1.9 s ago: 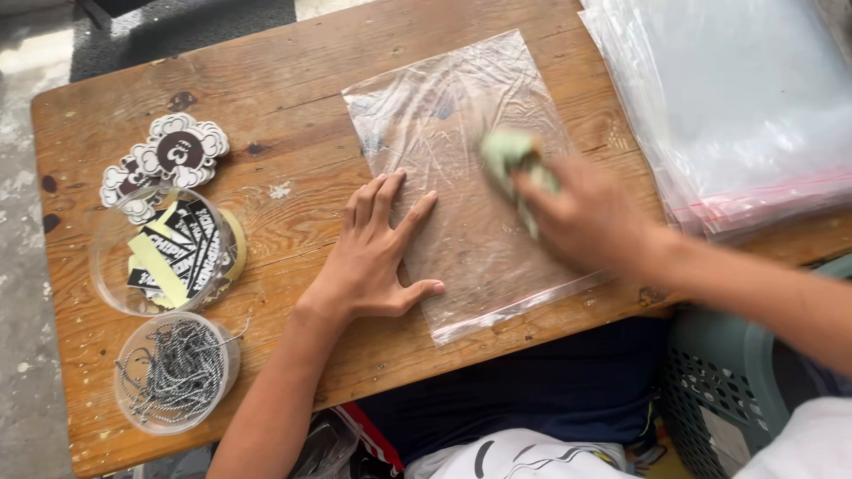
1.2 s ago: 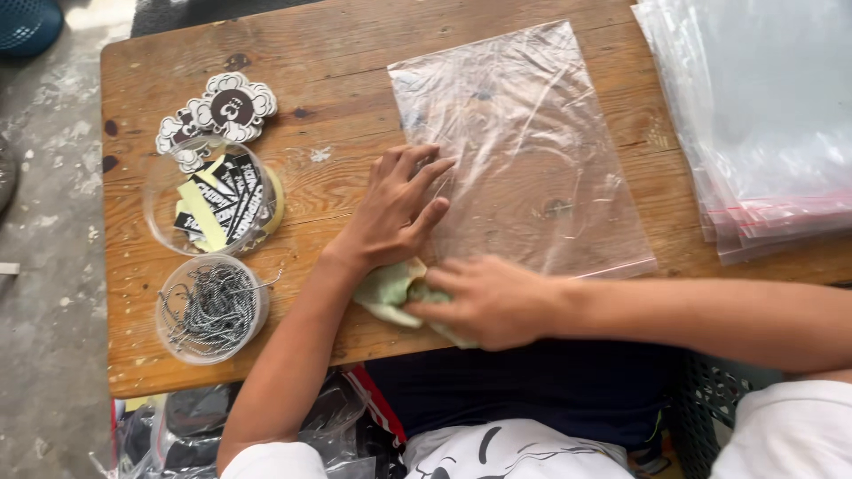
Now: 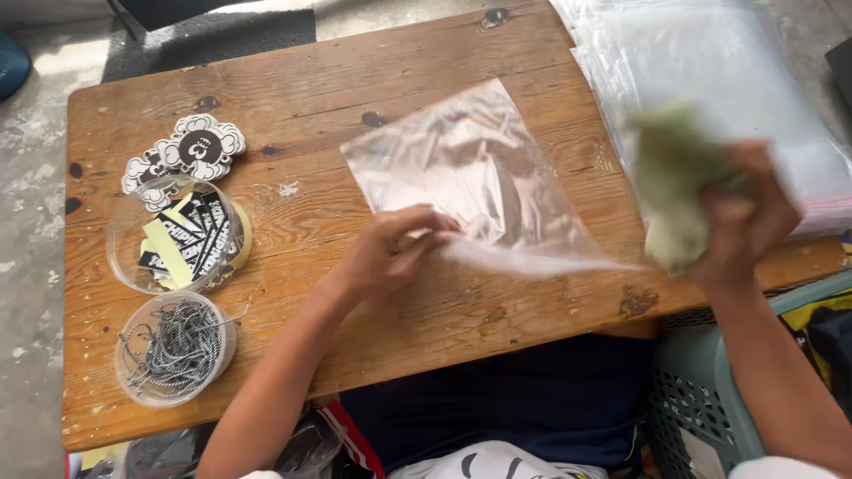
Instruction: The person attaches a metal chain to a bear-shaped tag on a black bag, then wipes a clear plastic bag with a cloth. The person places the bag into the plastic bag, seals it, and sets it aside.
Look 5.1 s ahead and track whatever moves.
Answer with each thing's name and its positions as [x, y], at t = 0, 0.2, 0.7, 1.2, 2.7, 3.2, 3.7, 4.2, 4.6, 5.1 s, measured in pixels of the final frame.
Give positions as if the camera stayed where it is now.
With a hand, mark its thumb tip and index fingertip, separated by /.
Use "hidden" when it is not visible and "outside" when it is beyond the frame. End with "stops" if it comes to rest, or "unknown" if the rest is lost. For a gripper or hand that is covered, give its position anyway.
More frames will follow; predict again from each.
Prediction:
light green cloth: [676, 180] [737, 131] [700, 135] [640, 164] [413, 232] [342, 155] [427, 147] [531, 80] [504, 195] [600, 235]
clear plastic zip bag: [473, 184] [525, 162] [489, 181] [494, 182] [472, 210] [471, 211] [474, 211] [476, 219] [470, 214] [467, 213]
left hand: [448, 241]/[457, 239] [400, 169]/[422, 205] [361, 133]/[392, 163] [426, 190]/[404, 148] [433, 304]/[385, 179] [445, 303]/[396, 179] [435, 298]/[406, 195] [431, 296]/[401, 194] stops
right hand: [728, 189]/[711, 175] [767, 167]/[771, 131] [734, 173]/[729, 150] [679, 189]/[670, 164] [412, 239]/[389, 221] [378, 190]/[352, 162] [451, 184]/[437, 160] [535, 113]/[537, 98] [519, 236]/[504, 209] [595, 266]/[602, 240]

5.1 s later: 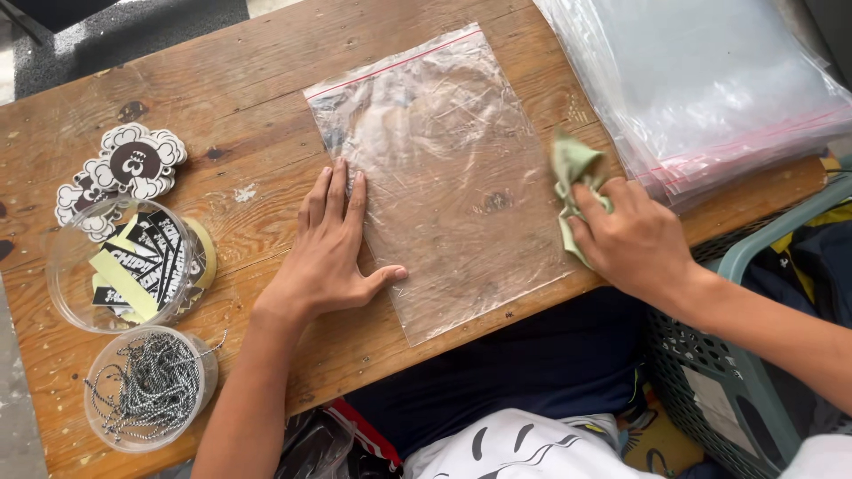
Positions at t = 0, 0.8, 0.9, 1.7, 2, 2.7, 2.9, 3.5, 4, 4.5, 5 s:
light green cloth: [578, 186] [347, 156] [338, 154] [487, 43] [494, 261] [369, 286] [453, 207] [573, 123] [623, 103] [512, 171] [387, 151]
clear plastic zip bag: [437, 184] [440, 184] [440, 181] [446, 187] [443, 187] [442, 185] [439, 188] [453, 171] [447, 122] [489, 171] [471, 185]
left hand: [410, 282]/[360, 176] [408, 274]/[343, 155] [409, 278]/[333, 153] [409, 291]/[369, 178] [407, 288]/[370, 178] [383, 231]/[371, 182] [397, 262]/[369, 182] [426, 229]/[420, 224] [339, 114]/[344, 124] [407, 202]/[404, 161] [359, 200]/[350, 141]
right hand: [576, 219]/[580, 191] [360, 182]/[359, 165] [359, 205]/[352, 184] [492, 78]/[491, 54] [526, 296]/[506, 278] [406, 298]/[375, 289] [475, 240]/[454, 219] [579, 139]/[573, 111] [642, 114]/[633, 105] [528, 197]/[517, 173] [410, 168]/[394, 151]

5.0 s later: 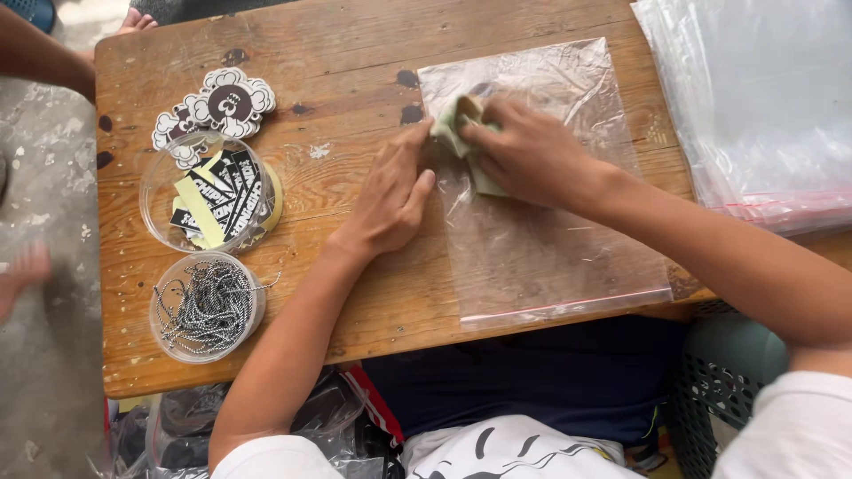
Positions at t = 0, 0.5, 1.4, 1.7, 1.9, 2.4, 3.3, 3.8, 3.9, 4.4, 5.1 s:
light green cloth: [461, 136] [456, 291] [444, 126] [591, 52] [506, 223] [504, 274] [432, 36] [788, 116] [803, 114] [841, 116] [841, 116]
clear plastic zip bag: [538, 184] [535, 182] [531, 184] [524, 187] [518, 182] [525, 178] [530, 177] [532, 166] [536, 163] [514, 126] [495, 106]
left hand: [426, 176]/[430, 119] [459, 214]/[438, 127] [478, 279]/[457, 151] [474, 281]/[467, 166] [473, 279]/[464, 165] [471, 275]/[463, 165] [475, 279]/[464, 158] [513, 305]/[503, 285] [513, 279]/[505, 274] [510, 261]/[490, 226] [552, 279]/[526, 237]
right hand: [479, 157]/[467, 137] [502, 308]/[477, 293] [472, 161]/[456, 134] [579, 86]/[605, 81] [531, 260]/[528, 229] [535, 302]/[523, 280] [435, 66]/[446, 51] [804, 78]/[822, 46] [822, 100]/outside [576, 200]/[571, 195] [737, 300]/[745, 252]

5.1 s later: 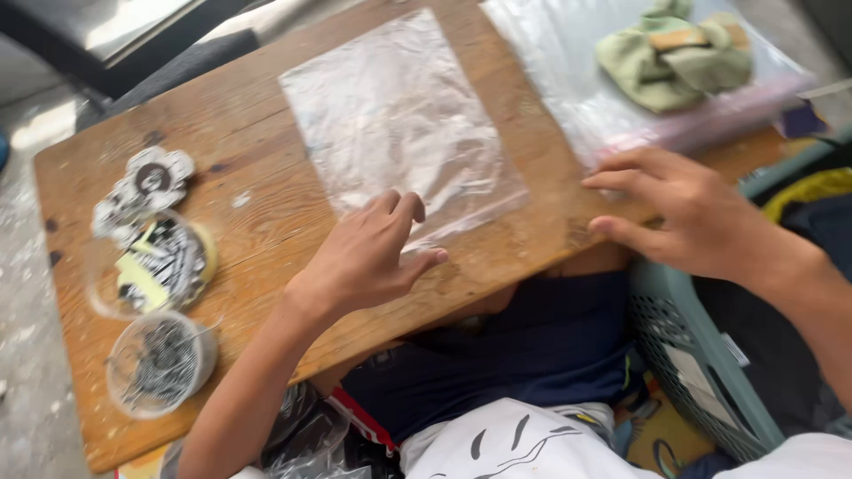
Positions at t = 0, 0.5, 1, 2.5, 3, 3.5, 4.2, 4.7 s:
black pouch with bear-shaped tag: hidden [804, 355] [724, 350] [494, 194] [418, 213] [419, 213] [436, 230] [558, 239]
left hand: [445, 256]/[418, 227] [768, 291]/[743, 276] [656, 309]/[634, 288] [419, 146]/[393, 137] [380, 176]/[351, 154] [372, 178]/[345, 156] [408, 198]/[389, 163] [416, 230]/[410, 232]
right hand: [599, 229]/[590, 186] outside [757, 365]/[772, 364] [567, 171]/[546, 148] [478, 209]/[464, 159] [456, 193]/[456, 149] [466, 220]/[441, 177] [581, 237]/[560, 184]

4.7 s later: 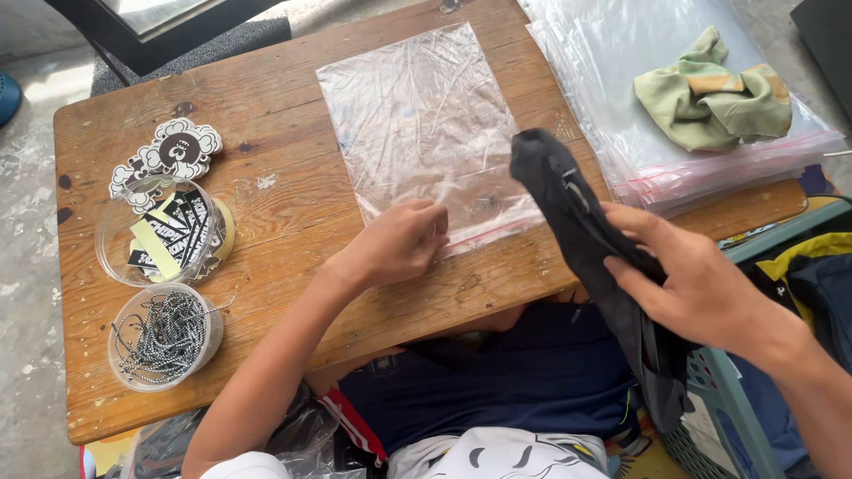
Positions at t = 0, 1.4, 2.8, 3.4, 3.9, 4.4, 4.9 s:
clear plastic zip bag: [429, 144] [397, 115] [435, 131] [433, 115] [448, 133] [452, 125] [452, 125]
black pouch with bear-shaped tag: [606, 266] [471, 224] [448, 173] [437, 125] [449, 127] stops
left hand: [443, 238]/[436, 240] [433, 190]/[432, 196] [431, 228]/[413, 210] [425, 234]/[406, 203] [399, 270]/[421, 217] [150, 248]/[150, 245] [98, 286]/[102, 275]
right hand: [613, 269]/[601, 214] [480, 185]/[502, 161] [510, 252]/[517, 185] [536, 200]/[526, 187] [566, 212]/[542, 198] [268, 244]/[275, 233] [173, 265]/[144, 224]

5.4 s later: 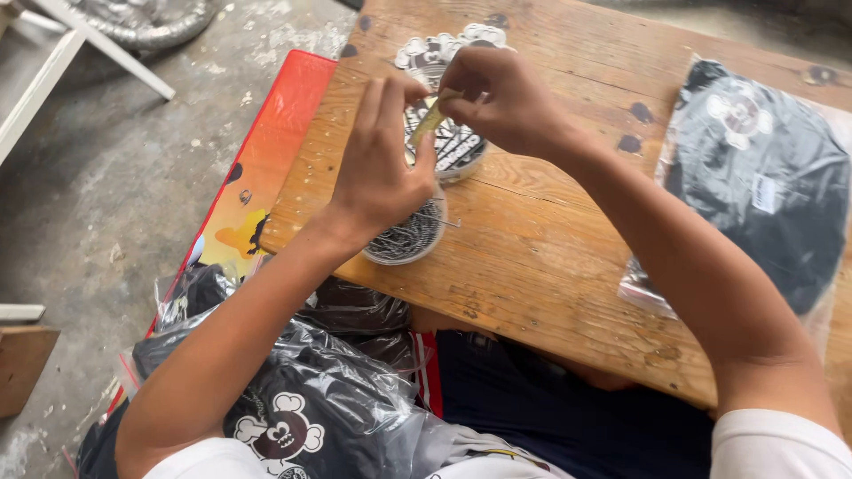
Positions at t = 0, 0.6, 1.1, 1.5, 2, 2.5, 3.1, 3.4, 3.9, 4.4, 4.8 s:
clear plastic zip bag: [748, 193] [748, 193] [761, 208] [756, 207] [726, 204] [719, 200] stops
black logo sticker with yellow backing: [429, 121] outside [784, 319] [747, 193] [767, 193] [773, 195] [775, 199] [774, 201] stops
left hand: [423, 137]/[426, 98] [744, 327]/[788, 289] [762, 294]/[746, 298] [744, 302]/[738, 303] [706, 311]/[726, 288] [693, 299]/[708, 282] [691, 299]/[708, 284] [690, 306]/[711, 293] stops
right hand: [444, 105]/[446, 98] outside [734, 426]/[770, 349] [691, 282]/[734, 229] [805, 381]/[827, 363] [844, 362]/[850, 367] outside [844, 363]/outside [832, 364]/[845, 373] [823, 361]/[841, 369] [824, 362]/[835, 370]

